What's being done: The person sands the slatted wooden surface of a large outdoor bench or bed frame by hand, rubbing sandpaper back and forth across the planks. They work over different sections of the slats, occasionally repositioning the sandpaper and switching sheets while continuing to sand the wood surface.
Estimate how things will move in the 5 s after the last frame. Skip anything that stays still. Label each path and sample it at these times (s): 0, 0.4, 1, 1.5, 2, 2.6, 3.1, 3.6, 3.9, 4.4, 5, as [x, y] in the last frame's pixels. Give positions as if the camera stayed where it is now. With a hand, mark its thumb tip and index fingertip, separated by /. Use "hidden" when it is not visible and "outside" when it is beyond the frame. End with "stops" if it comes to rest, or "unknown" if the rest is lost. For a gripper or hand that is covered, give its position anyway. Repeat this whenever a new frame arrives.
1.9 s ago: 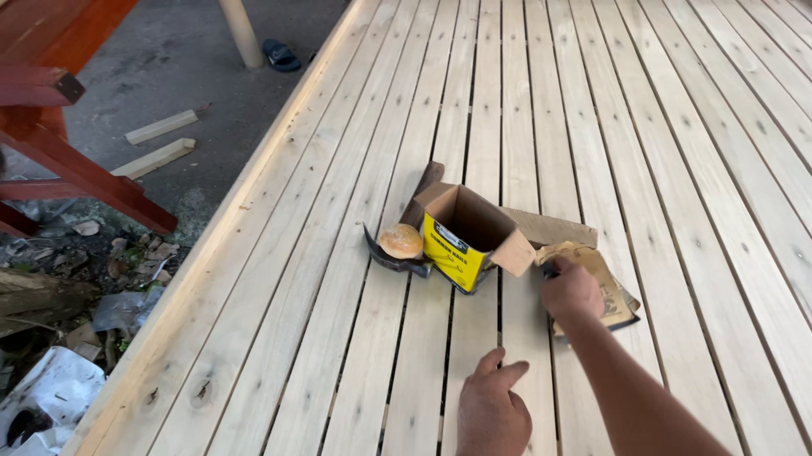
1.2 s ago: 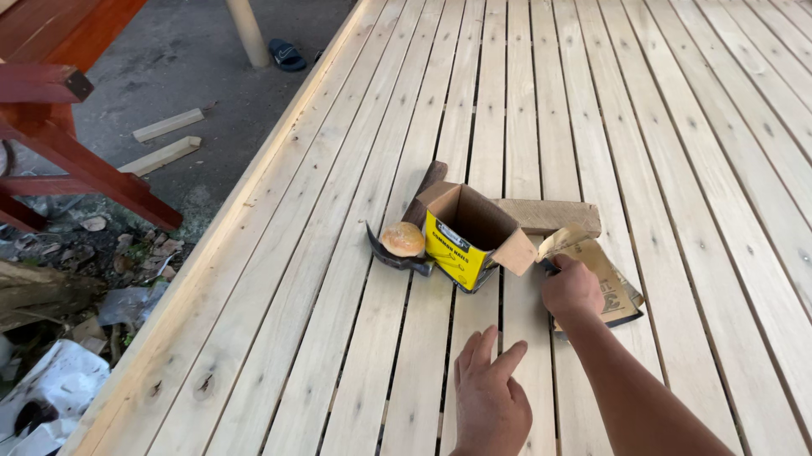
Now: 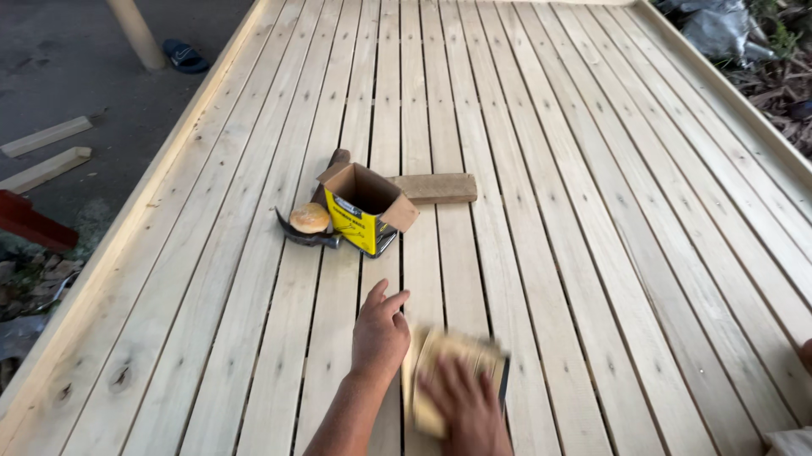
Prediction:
worn sandpaper sheet with tan 3M backing: [457, 380] [514, 310] [517, 361] [537, 347] [611, 381] [530, 323] [613, 381] outside [594, 336] [544, 325] [532, 315]
left hand: [396, 316]/[405, 295] [392, 329]/[402, 309] [386, 333]/[376, 300] [429, 336]/[403, 303] [525, 348]/[514, 348] [480, 344]/[479, 300] [499, 408]/[531, 378] outside [502, 346]/[516, 305] [467, 339]/[484, 304] [472, 331]/[476, 298]
right hand: [434, 411]/[423, 368] [493, 351]/[474, 311] [483, 399]/[461, 356] [489, 373]/[483, 341] [570, 356]/[545, 347] [580, 382]/[606, 357] [582, 386]/[604, 360] [590, 390]/[600, 361] [588, 392]/[597, 361] [588, 393]/[598, 362] [587, 391]/[605, 360]

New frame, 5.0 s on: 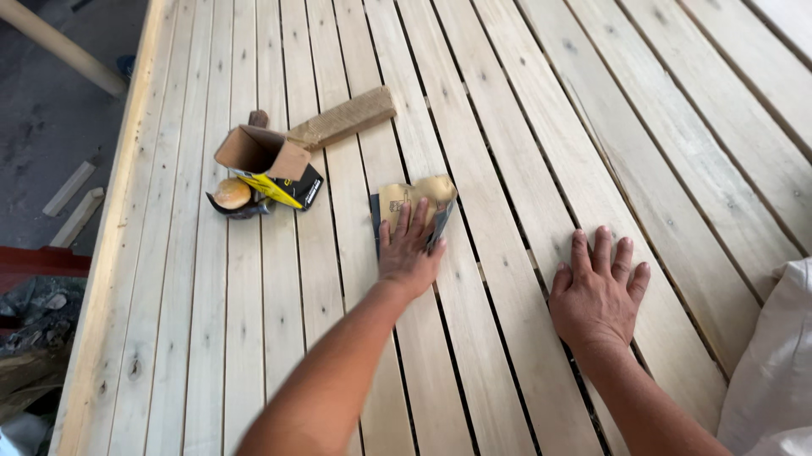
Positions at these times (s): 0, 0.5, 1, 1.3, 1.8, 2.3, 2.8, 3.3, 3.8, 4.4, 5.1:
worn sandpaper sheet with tan 3M backing: [414, 218] [493, 330] [488, 324] [414, 355] stops
flat dark sandpaper sheet: hidden hidden hidden [492, 304] [435, 236] [452, 265] [451, 295] [399, 245] [385, 210] [382, 258] [375, 261]
creased dark sandpaper sheet with tan backing: hidden hidden hidden hidden [411, 220] [404, 235] [399, 256] [417, 290] [415, 299] [432, 276] [425, 281]
left hand: [444, 242]/[441, 207] [475, 382]/[500, 305] [499, 365]/[502, 295] [482, 313]/[488, 301] [421, 237]/[427, 234] [405, 252]/[396, 218] [442, 284]/[417, 256] [385, 245]/[388, 233] [367, 239]/[370, 223] [401, 289]/[401, 275] [466, 255]/[456, 244]
right hand: [565, 268]/[584, 231] [566, 264]/[584, 229] [565, 262]/[583, 228] [566, 261]/[584, 228] [541, 217]/[552, 194] [484, 258]/[483, 254] [479, 268]/[479, 262] [476, 266]/[480, 268] [489, 274]/[483, 262] [509, 258]/[507, 244] [513, 261]/[507, 244]

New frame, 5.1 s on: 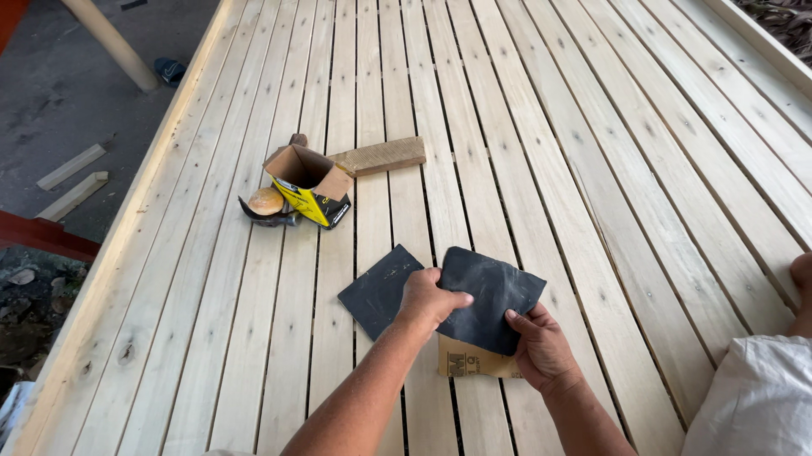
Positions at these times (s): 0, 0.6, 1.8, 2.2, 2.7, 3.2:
worn sandpaper sheet with tan 3M backing: [480, 357] [480, 357] [448, 284] [489, 255] [506, 290] [477, 300]
flat dark sandpaper sheet: [383, 291] [394, 290] [381, 289] [381, 289] [390, 279] [424, 285]
left hand: [469, 300]/[459, 289] [397, 315]/[393, 282] [435, 282]/[440, 273] [433, 280]/[445, 268] [400, 312]/[406, 288] [463, 298]/[462, 301]
right hand: [508, 313]/[504, 296] [526, 302]/[523, 292] [476, 295]/[495, 274] [528, 283]/[533, 263] [511, 347]/[505, 312] [469, 347]/[462, 336]

